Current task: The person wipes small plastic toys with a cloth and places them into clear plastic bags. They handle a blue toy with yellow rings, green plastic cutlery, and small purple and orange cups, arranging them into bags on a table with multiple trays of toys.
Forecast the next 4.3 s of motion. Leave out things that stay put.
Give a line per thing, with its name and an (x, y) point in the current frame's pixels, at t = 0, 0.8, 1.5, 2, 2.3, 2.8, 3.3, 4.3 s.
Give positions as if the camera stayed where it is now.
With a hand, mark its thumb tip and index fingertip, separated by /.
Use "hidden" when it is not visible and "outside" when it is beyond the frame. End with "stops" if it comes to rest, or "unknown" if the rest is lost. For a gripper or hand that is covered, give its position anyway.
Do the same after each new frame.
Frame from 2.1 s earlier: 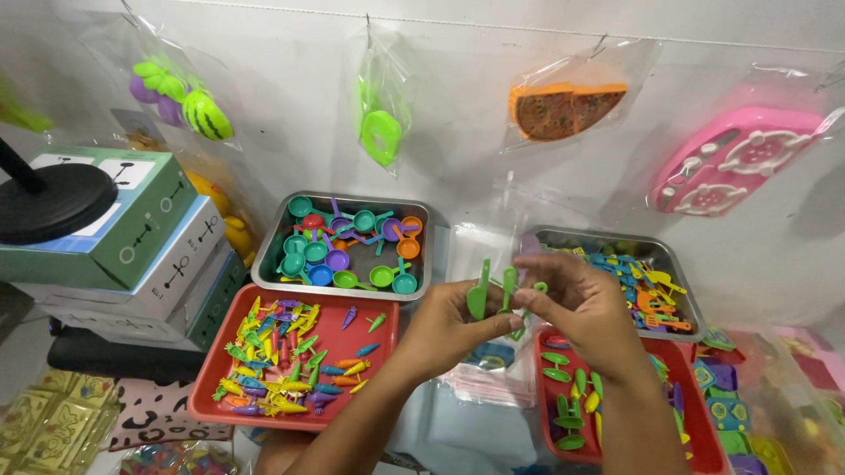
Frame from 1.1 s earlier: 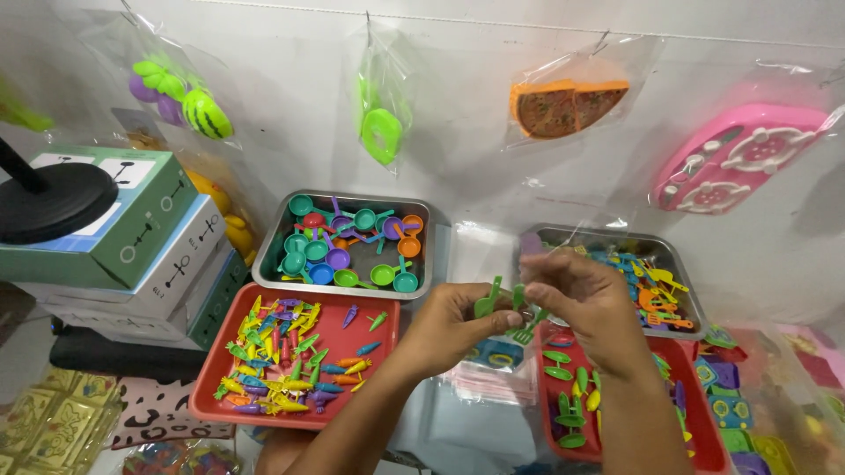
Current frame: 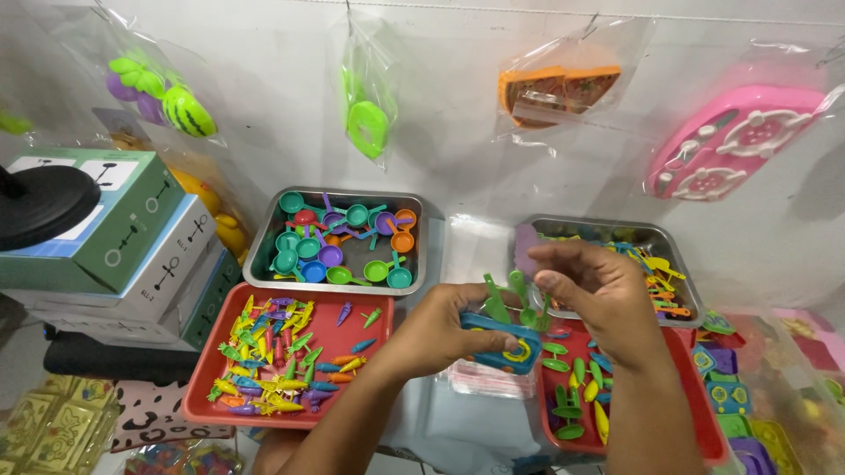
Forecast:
clear plastic bag: (535, 231) (599, 237) (624, 245) (576, 213) (591, 220) (588, 231) (562, 209) (537, 263)
blue toy stove with yellow rings: (502, 343) (503, 324) (502, 316) (498, 313) (499, 323) (498, 325) (496, 321) (495, 319)
green toy cutlery bunch: (516, 300) (534, 280) (534, 270) (520, 274) (521, 286) (514, 283) (511, 276) (509, 273)
left hand: (518, 346)/(522, 301) (511, 340)/(502, 306) (515, 334)/(504, 290) (507, 327)/(496, 299) (508, 339)/(504, 305) (510, 340)/(508, 298) (507, 334)/(505, 290) (507, 338)/(506, 291)
right hand: (536, 280)/(532, 255) (508, 283)/(515, 268) (505, 270)/(518, 260) (520, 277)/(522, 255) (528, 276)/(535, 265) (524, 277)/(529, 266) (534, 285)/(538, 262) (549, 276)/(548, 257)

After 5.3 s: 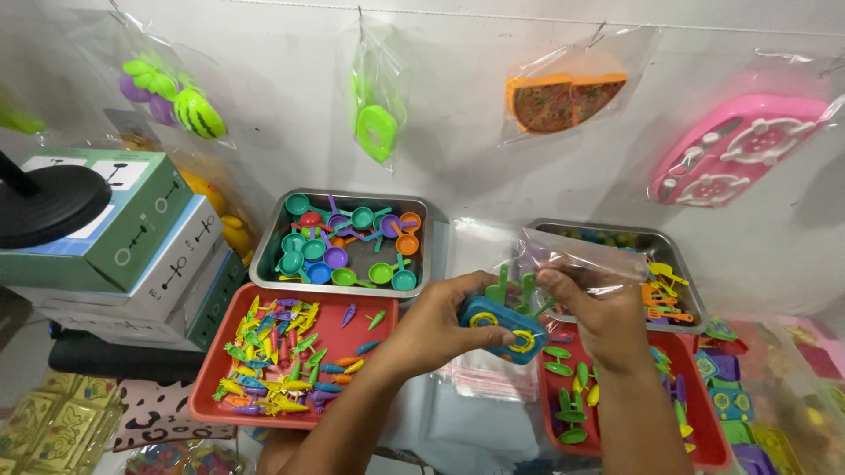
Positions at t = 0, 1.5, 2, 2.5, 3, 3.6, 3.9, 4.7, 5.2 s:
clear plastic bag: (554, 280) (547, 284) (510, 279) (508, 279) (502, 286) (506, 284) (493, 291) (495, 279) (498, 281)
blue toy stove with yellow rings: (503, 329) (504, 325) (496, 307) (498, 314) (494, 307) (489, 324) (482, 323) (487, 307) (490, 320)
green toy cutlery bunch: (520, 292) (522, 291) (506, 279) (502, 279) (509, 312) (499, 303) (490, 302) (501, 301) (485, 296)
left hand: (513, 348)/(513, 302) (515, 338)/(511, 303) (507, 325)/(493, 304) (505, 310)/(501, 285) (493, 283)/(508, 274) (491, 276)/(501, 263) (492, 276)/(503, 265) (476, 263)/(489, 251) (489, 275)/(493, 252)
right hand: (534, 279)/(537, 275) (527, 274)/(527, 261) (512, 316)/(514, 271) (537, 285)/(527, 277) (528, 282)/(526, 264) (524, 285)/(524, 271) (502, 304)/(505, 291) (511, 292)/(510, 279) (508, 292)/(511, 281)

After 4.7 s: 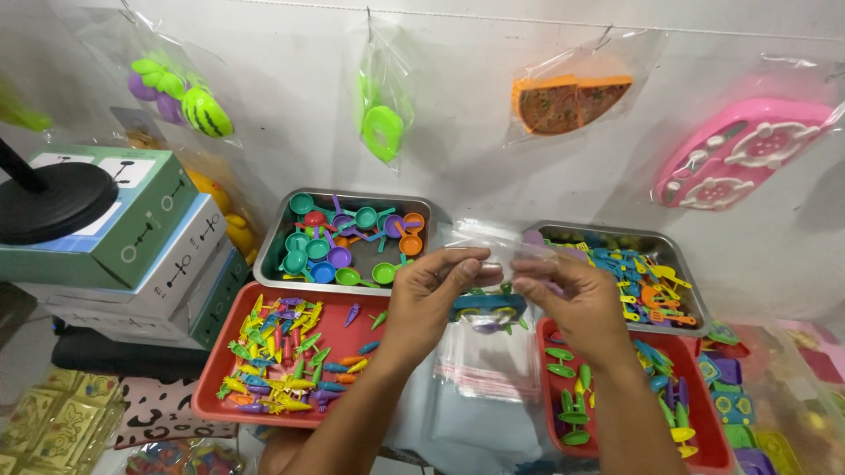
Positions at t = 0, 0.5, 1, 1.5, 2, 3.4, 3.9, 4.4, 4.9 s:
clear plastic bag: (495, 277) (498, 280) (539, 268) (533, 275) (545, 275) (478, 256) (498, 283) (509, 296) (511, 293)
blue toy stove with yellow rings: (487, 305) (491, 318) (516, 305) (515, 309) (517, 313) (478, 313) (476, 328) (489, 343) (477, 341)
green toy cutlery bunch: (502, 300) (485, 294) (515, 275) (516, 280) (517, 287) hidden (509, 321) (505, 336) (493, 331)
small purple toy cup: (486, 321) hidden hidden hidden hidden (507, 316) (590, 270) (574, 279) (565, 255)
left hand: (477, 262)/(489, 250) (489, 273)/(493, 250) (520, 332)/(515, 288) (520, 336)/(517, 289) (524, 341)/(521, 303) (477, 251)/(494, 244) (492, 260)/(497, 248) (498, 264)/(509, 255) (514, 282)/(517, 270)
right hand: (511, 290)/(510, 278) (508, 291)/(512, 280) (546, 274)/(550, 267) (540, 290)/(533, 270) (565, 265)/(546, 251) (511, 315)/(515, 310) (600, 264)/(591, 247) (571, 267)/(559, 265) (576, 253)/(595, 238)

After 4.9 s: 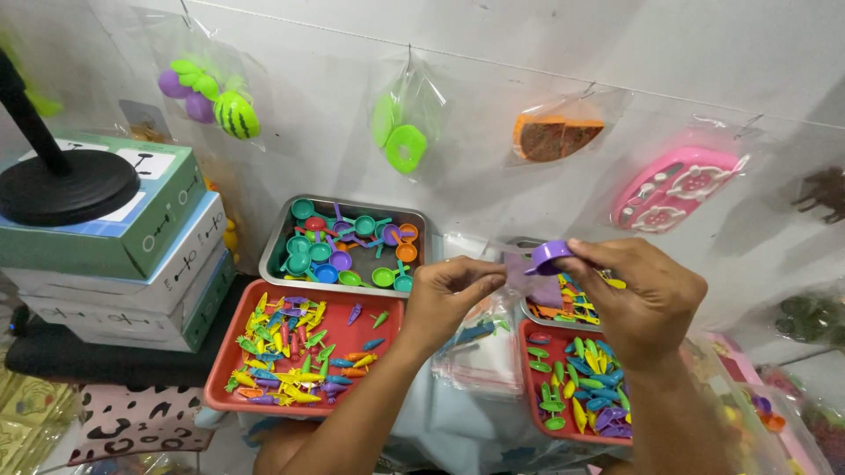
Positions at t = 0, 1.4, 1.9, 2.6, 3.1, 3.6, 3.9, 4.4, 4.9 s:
clear plastic bag: (502, 290) (482, 299) (477, 302) (491, 298) (497, 288) (508, 283) (500, 289) (510, 289) (522, 287)
blue toy stove with yellow rings: (471, 332) (465, 343) (461, 346) (485, 334) (475, 331) (475, 332) (478, 339) (483, 338) (487, 345)
green toy cutlery bunch: (486, 323) (490, 326) (492, 326) (509, 318) (503, 310) hidden hidden hidden hidden
small purple toy cup: (551, 256) (505, 263) (477, 271) (485, 263) (490, 266) (502, 276) (491, 283) (507, 289) (510, 291)
left hand: (502, 282)/(504, 271) (503, 279)/(501, 258) (502, 284)/(499, 260) (498, 280)/(487, 231) (494, 290)/(488, 253) (507, 311)/(504, 269) (503, 313)/(498, 281) (506, 325)/(506, 289) (511, 332)/(510, 305)
right hand: (560, 254)/(575, 242) (507, 256)/(506, 254) (491, 264)/(489, 253) (492, 292)/(494, 282) (513, 284)/(514, 262) (534, 267)/(531, 262) (538, 263)/(535, 260) (525, 269)/(533, 261) (534, 272)/(536, 266)

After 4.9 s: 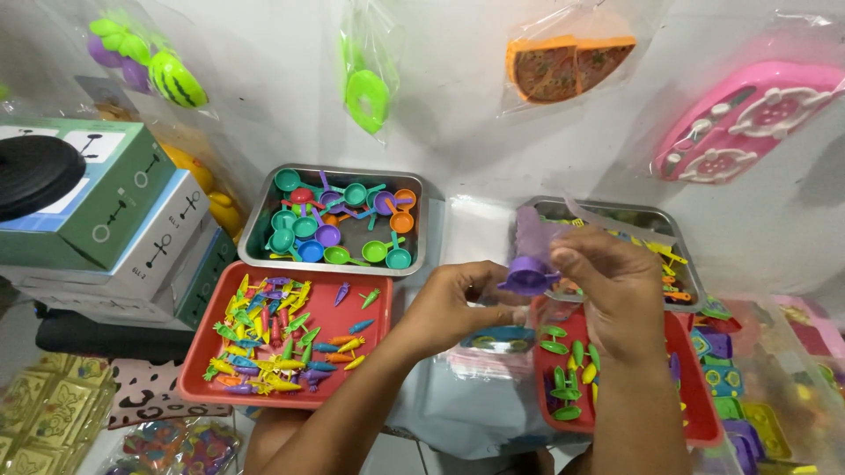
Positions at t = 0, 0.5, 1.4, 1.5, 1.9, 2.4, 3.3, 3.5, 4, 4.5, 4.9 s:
clear plastic bag: (541, 270) (542, 263) (559, 186) (555, 191) (547, 202) (542, 202) (461, 168) (464, 164) (512, 202) (484, 263) (500, 267)
blue toy stove with yellow rings: (499, 338) (510, 335) (514, 308) (514, 307) (515, 308) (514, 305) (463, 260) (463, 264) (476, 282) (490, 308) (468, 318)
green toy cutlery bunch: hidden hidden hidden hidden hidden hidden hidden (470, 237) (507, 303) (504, 301) (483, 307)
small purple toy cup: (527, 276) (539, 270) (523, 277) (521, 274) (496, 273) (483, 272) (440, 230) (442, 232) (457, 255) (472, 305) (460, 308)
small orange toy cup: hidden (496, 276) hidden hidden hidden hidden (492, 287) (508, 281) (572, 256) (523, 278) (596, 213)
left hand: (528, 324)/(528, 291) (527, 322)/(528, 307) (520, 304)/(517, 281) (520, 303)/(516, 281) (521, 303)/(516, 283) (515, 298)/(509, 278) (469, 259)/(461, 233) (470, 262)/(464, 235) (479, 286)/(478, 260) (503, 275)/(511, 256) (495, 261)/(506, 247)
right hand: (555, 253)/(558, 245) (573, 241)/(575, 234) (538, 288)/(538, 243) (537, 293)/(540, 251) (522, 274)/(523, 269) (513, 272)/(511, 266) (502, 282)/(503, 279) (489, 284)/(496, 278) (585, 242)/(574, 233) (531, 254)/(527, 246) (625, 199)/(622, 186)

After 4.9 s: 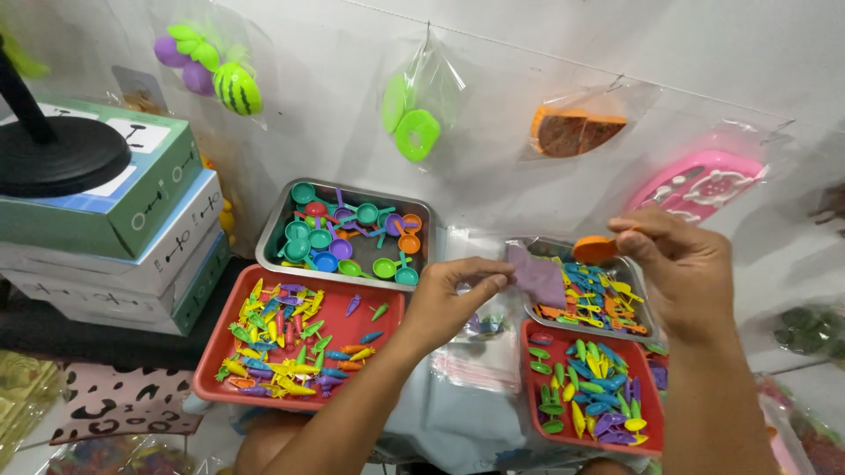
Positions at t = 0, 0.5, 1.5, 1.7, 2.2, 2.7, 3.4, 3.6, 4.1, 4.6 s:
clear plastic bag: (508, 288) (513, 290) (497, 287) (495, 287) (491, 281) (488, 287) (483, 286) (484, 288) (486, 283) (497, 271)
small orange toy cup: (594, 248) (556, 253) (521, 269) (518, 261) (505, 248) (493, 254) (482, 251) (490, 247) (493, 257) (519, 263)
left hand: (505, 281)/(515, 270) (516, 289)/(520, 282) (502, 264)/(509, 250) (510, 271)/(510, 247) (500, 265)/(498, 241) (492, 257)/(488, 236) (480, 255)/(481, 241) (492, 256)/(486, 233) (488, 250)/(486, 232) (516, 309)/(487, 216)
right hand: (619, 238)/(617, 228) (577, 248)/(578, 242) (535, 243)/(529, 240) (536, 235)/(529, 232) (532, 251)/(529, 243) (519, 265)/(517, 262) (514, 266)/(515, 237) (520, 259)/(514, 249) (519, 260)/(539, 235) (489, 290)/(504, 257)

